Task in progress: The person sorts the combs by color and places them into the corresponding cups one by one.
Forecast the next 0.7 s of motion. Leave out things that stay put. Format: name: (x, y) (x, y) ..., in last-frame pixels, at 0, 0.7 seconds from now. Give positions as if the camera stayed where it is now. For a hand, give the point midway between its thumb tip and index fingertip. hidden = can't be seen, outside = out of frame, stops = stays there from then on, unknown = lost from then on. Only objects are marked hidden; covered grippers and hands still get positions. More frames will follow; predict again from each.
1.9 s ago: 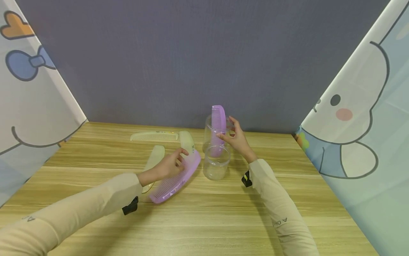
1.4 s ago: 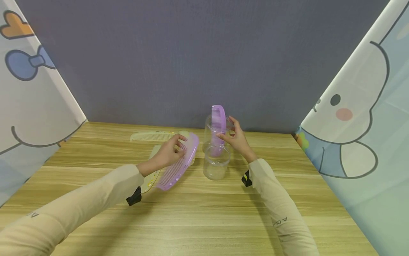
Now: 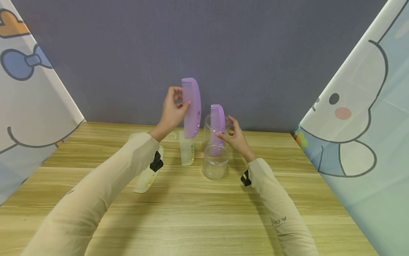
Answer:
purple comb: (192, 108) (202, 89)
left hand: (184, 94) (194, 78)

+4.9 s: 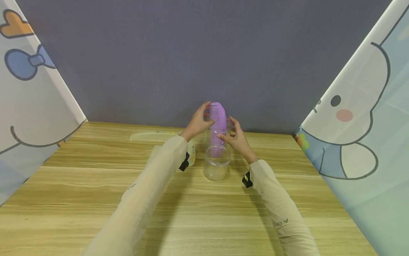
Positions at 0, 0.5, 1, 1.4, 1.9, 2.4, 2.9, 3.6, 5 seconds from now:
left hand: (212, 111) (208, 111) (201, 114) (194, 123) (189, 133) (189, 140) (192, 143) stops
right hand: (225, 126) (226, 125) (229, 126) (231, 133) (230, 145) (225, 154) (224, 156) stops

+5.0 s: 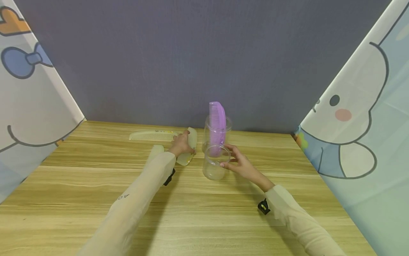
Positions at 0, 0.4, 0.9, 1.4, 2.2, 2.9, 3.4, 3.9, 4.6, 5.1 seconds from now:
pale yellow comb: (189, 147) (189, 147) (189, 145) (190, 140) (189, 131) (194, 122) (203, 117) (214, 121) (217, 135) (215, 143)
left hand: (191, 143) (190, 140) (185, 136) (185, 131) (185, 123) (188, 114) (197, 110) (208, 115) (212, 131) (211, 137)

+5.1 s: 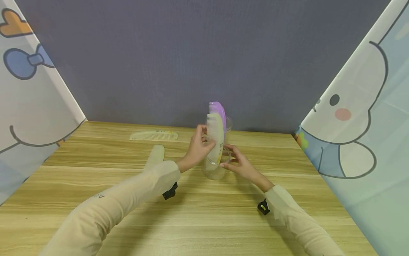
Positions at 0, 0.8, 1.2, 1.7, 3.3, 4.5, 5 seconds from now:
pale yellow comb: (215, 142) (213, 146) (213, 147) (215, 150) stops
pale yellow comb: (155, 159) (155, 159) (155, 159) (155, 159) (155, 159) (150, 169) (150, 169)
left hand: (211, 136) (211, 139) (211, 141) (210, 143) (181, 150) (156, 152) (156, 152)

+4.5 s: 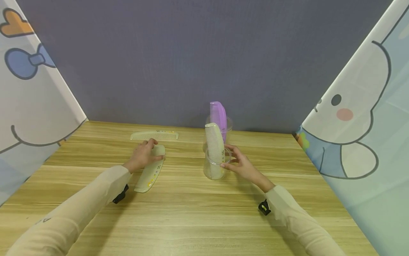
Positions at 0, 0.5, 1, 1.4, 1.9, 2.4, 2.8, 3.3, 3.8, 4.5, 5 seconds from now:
pale yellow comb: (151, 169) (151, 169) (150, 168) (151, 167) (153, 165) (155, 161) (159, 156) (164, 146) (171, 135) (184, 120) (197, 119)
left hand: (156, 152) (157, 152) (158, 151) (157, 148) (157, 144) (158, 139) (160, 133) (161, 123) (165, 112) (173, 99) (187, 98)

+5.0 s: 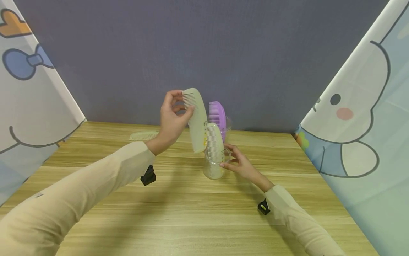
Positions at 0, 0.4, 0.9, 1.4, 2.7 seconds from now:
pale yellow comb: (197, 119) (207, 122) (215, 131) (216, 140) (215, 149)
left hand: (187, 98) (198, 101) (206, 109) (207, 122) (206, 131)

